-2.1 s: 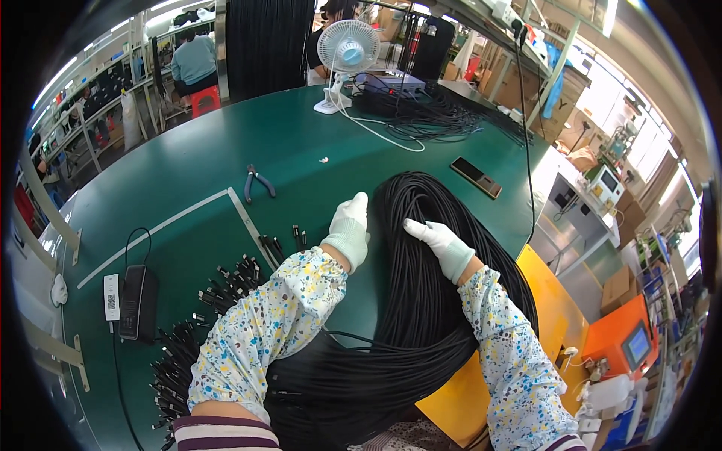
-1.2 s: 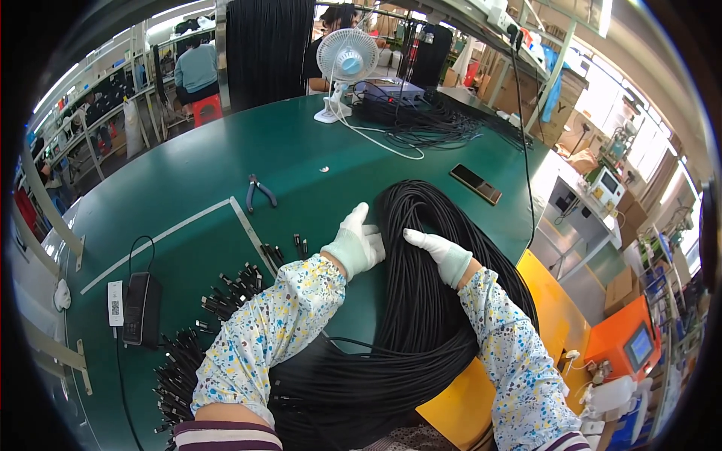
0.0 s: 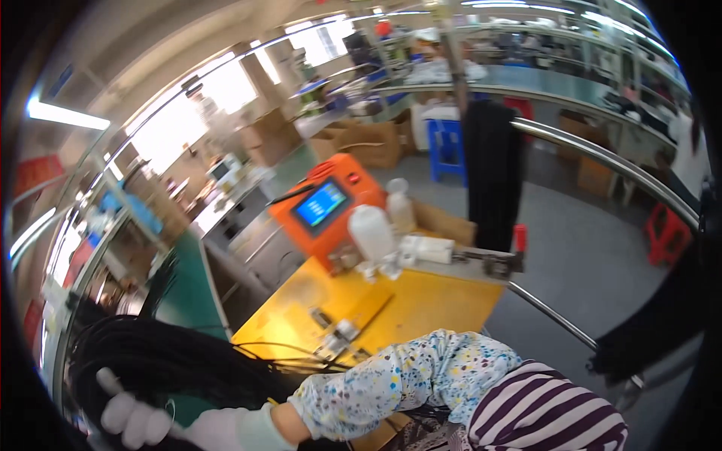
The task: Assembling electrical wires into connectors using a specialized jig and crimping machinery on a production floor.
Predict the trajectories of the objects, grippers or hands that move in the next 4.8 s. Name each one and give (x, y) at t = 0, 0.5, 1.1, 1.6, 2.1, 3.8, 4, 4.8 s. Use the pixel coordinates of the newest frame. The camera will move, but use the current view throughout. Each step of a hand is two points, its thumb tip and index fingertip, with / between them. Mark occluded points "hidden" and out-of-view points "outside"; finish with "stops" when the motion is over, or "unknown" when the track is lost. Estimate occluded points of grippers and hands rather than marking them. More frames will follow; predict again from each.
thick bundle of black cables: (118, 344) hidden hidden hidden hidden (623, 42) hidden hidden
right hand: outside outside/(605, 84) unknown

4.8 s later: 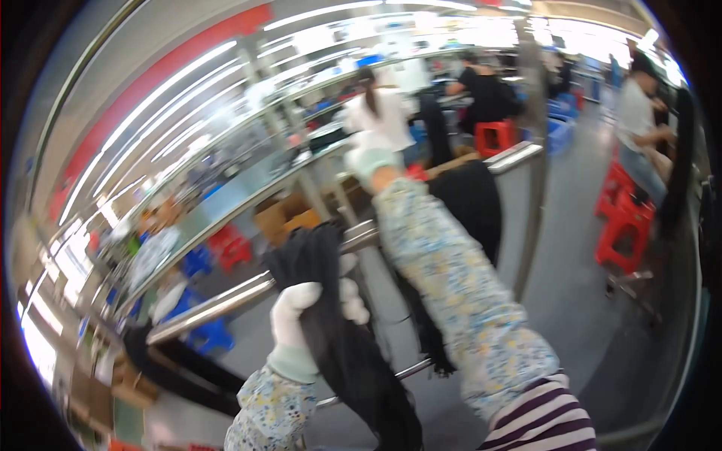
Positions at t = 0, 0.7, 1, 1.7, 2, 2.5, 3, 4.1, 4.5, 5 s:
thick bundle of black cables: (310, 265) (369, 239) (391, 233) (385, 241) stops
looped bundle of black cables: (169, 355) (169, 355) (169, 355) (169, 355) (154, 334) (164, 327) (197, 304) (216, 296) (220, 292) (225, 288)
thin bundle of black cables: (141, 355) (141, 355) (141, 355) (141, 355) (140, 352) (151, 344) (174, 326) (205, 333) (200, 330) (218, 326)
left hand: (302, 290)/(345, 265) (326, 294)/(337, 278) (217, 342)/(218, 329) unknown
right hand: (344, 150)/(348, 147) (280, 286)/(275, 269) (321, 250)/(315, 241) (188, 355)/(192, 337) (150, 345)/(149, 342) (169, 336)/(165, 342) (211, 319)/(204, 323) (236, 309)/(223, 307) (234, 304)/(225, 304) (252, 304)/(238, 312)

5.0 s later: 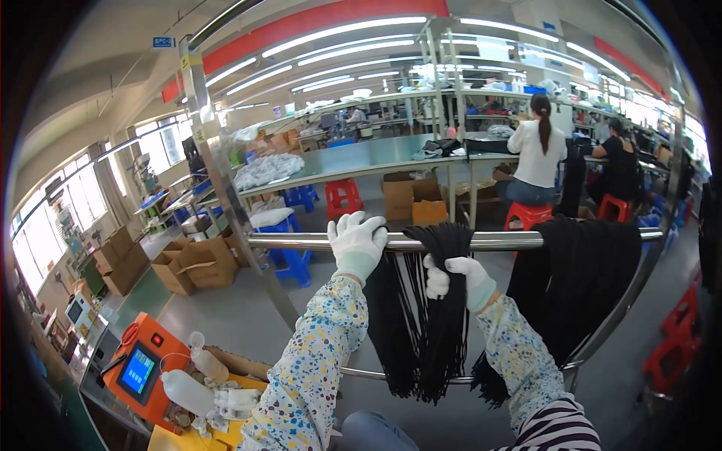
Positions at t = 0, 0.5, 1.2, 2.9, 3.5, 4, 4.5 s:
looped bundle of black cables: (446, 242) (500, 308) (559, 417) hidden hidden hidden hidden
thin bundle of black cables: (384, 271) (346, 279) (343, 301) stops
left hand: (383, 233)/(381, 224) (381, 230)/(359, 223) outside unknown
right hand: (454, 267)/(429, 268) outside (561, 362)/(512, 379) outside outside outside unknown

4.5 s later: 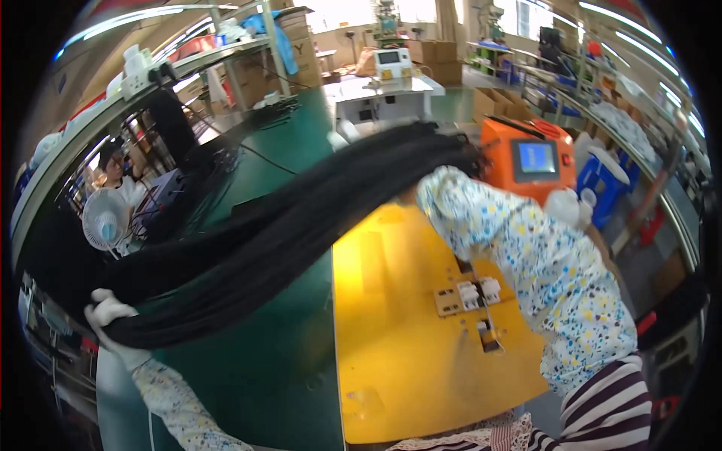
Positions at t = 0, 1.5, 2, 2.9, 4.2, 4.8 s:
looped bundle of black cables: (118, 304) (268, 264) (294, 253) stops
left hand: (85, 294)/(90, 292) (418, 232)/(415, 211) (462, 277)/(462, 261) (449, 291)/(464, 281) (448, 300)/(465, 287) (450, 295)/(457, 281)
right hand: (366, 144)/(346, 133) (442, 203)/(441, 197) (485, 268)/(484, 262) (487, 279)/(487, 275) (505, 274)/(503, 266) (506, 267)/(506, 259)

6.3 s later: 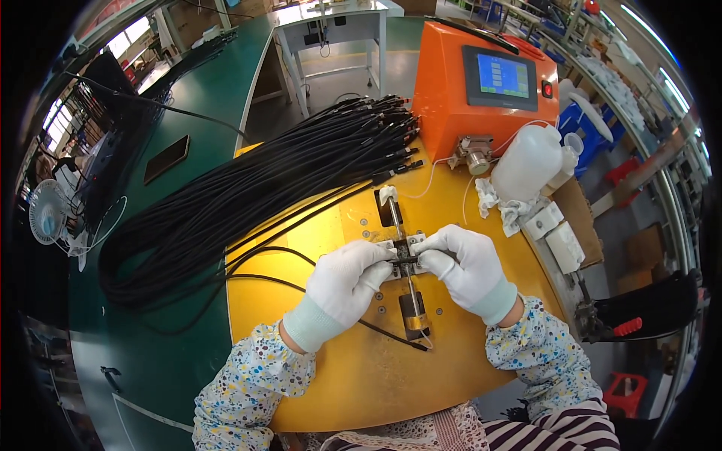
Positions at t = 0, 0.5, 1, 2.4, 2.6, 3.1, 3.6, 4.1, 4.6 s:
single black cable: (276, 249) (282, 251) (276, 249) (272, 234) (273, 231) (265, 280) stops
single black cable: (305, 216) (305, 216) (305, 216) (306, 243) (305, 232) (260, 269) stops
single black cable: hidden hidden hidden hidden hidden hidden hidden (293, 224) (324, 192)
left hand: (383, 270)/(391, 255) (394, 277)/(392, 271) (388, 267)/(392, 259) (359, 266)/(373, 240) (356, 260)/(365, 236) (367, 275)/(388, 252) (366, 268)/(386, 244) (364, 269)/(382, 244) (356, 268)/(370, 243)
right hand: (423, 256)/(421, 252) (418, 259)/(417, 259) (414, 249)/(415, 253) (438, 206)/(438, 196) (443, 194)/(446, 183) (415, 252)/(417, 246) (404, 169)/(404, 166) (442, 168)/(432, 159) (447, 176)/(442, 160)

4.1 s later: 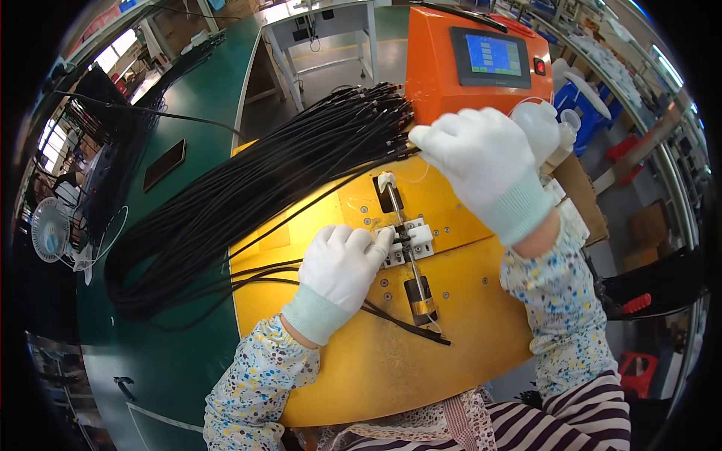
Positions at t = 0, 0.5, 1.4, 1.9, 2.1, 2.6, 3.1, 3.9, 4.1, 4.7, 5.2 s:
single black cable: (265, 266) (266, 261) (264, 307) stops
single black cable: (293, 214) (322, 181) (278, 272) (268, 273) (267, 272) (264, 268) (276, 274) stops
single black cable: hidden hidden hidden hidden hidden (299, 228) (293, 219) (293, 216) (296, 208) (304, 205) (297, 204)
left hand: (369, 256)/(385, 231) (361, 256)/(372, 229) (381, 254)/(392, 233) (371, 258)/(387, 232) (369, 259)/(392, 233) (363, 254)/(381, 228) (405, 292)/(418, 257) (389, 254)/(392, 238) (378, 253)/(390, 230) (375, 257)/(396, 233) (363, 256)/(381, 230)
right hand: (440, 149)/(429, 141) (445, 157)/(439, 142) (420, 239)/(422, 233) (378, 147)/(376, 138) (377, 138)/(374, 129) (464, 173)/(452, 157) (423, 259)/(411, 249) (419, 246)/(419, 241) (421, 237)/(421, 232) (408, 162)/(412, 164) (435, 160)/(431, 152)

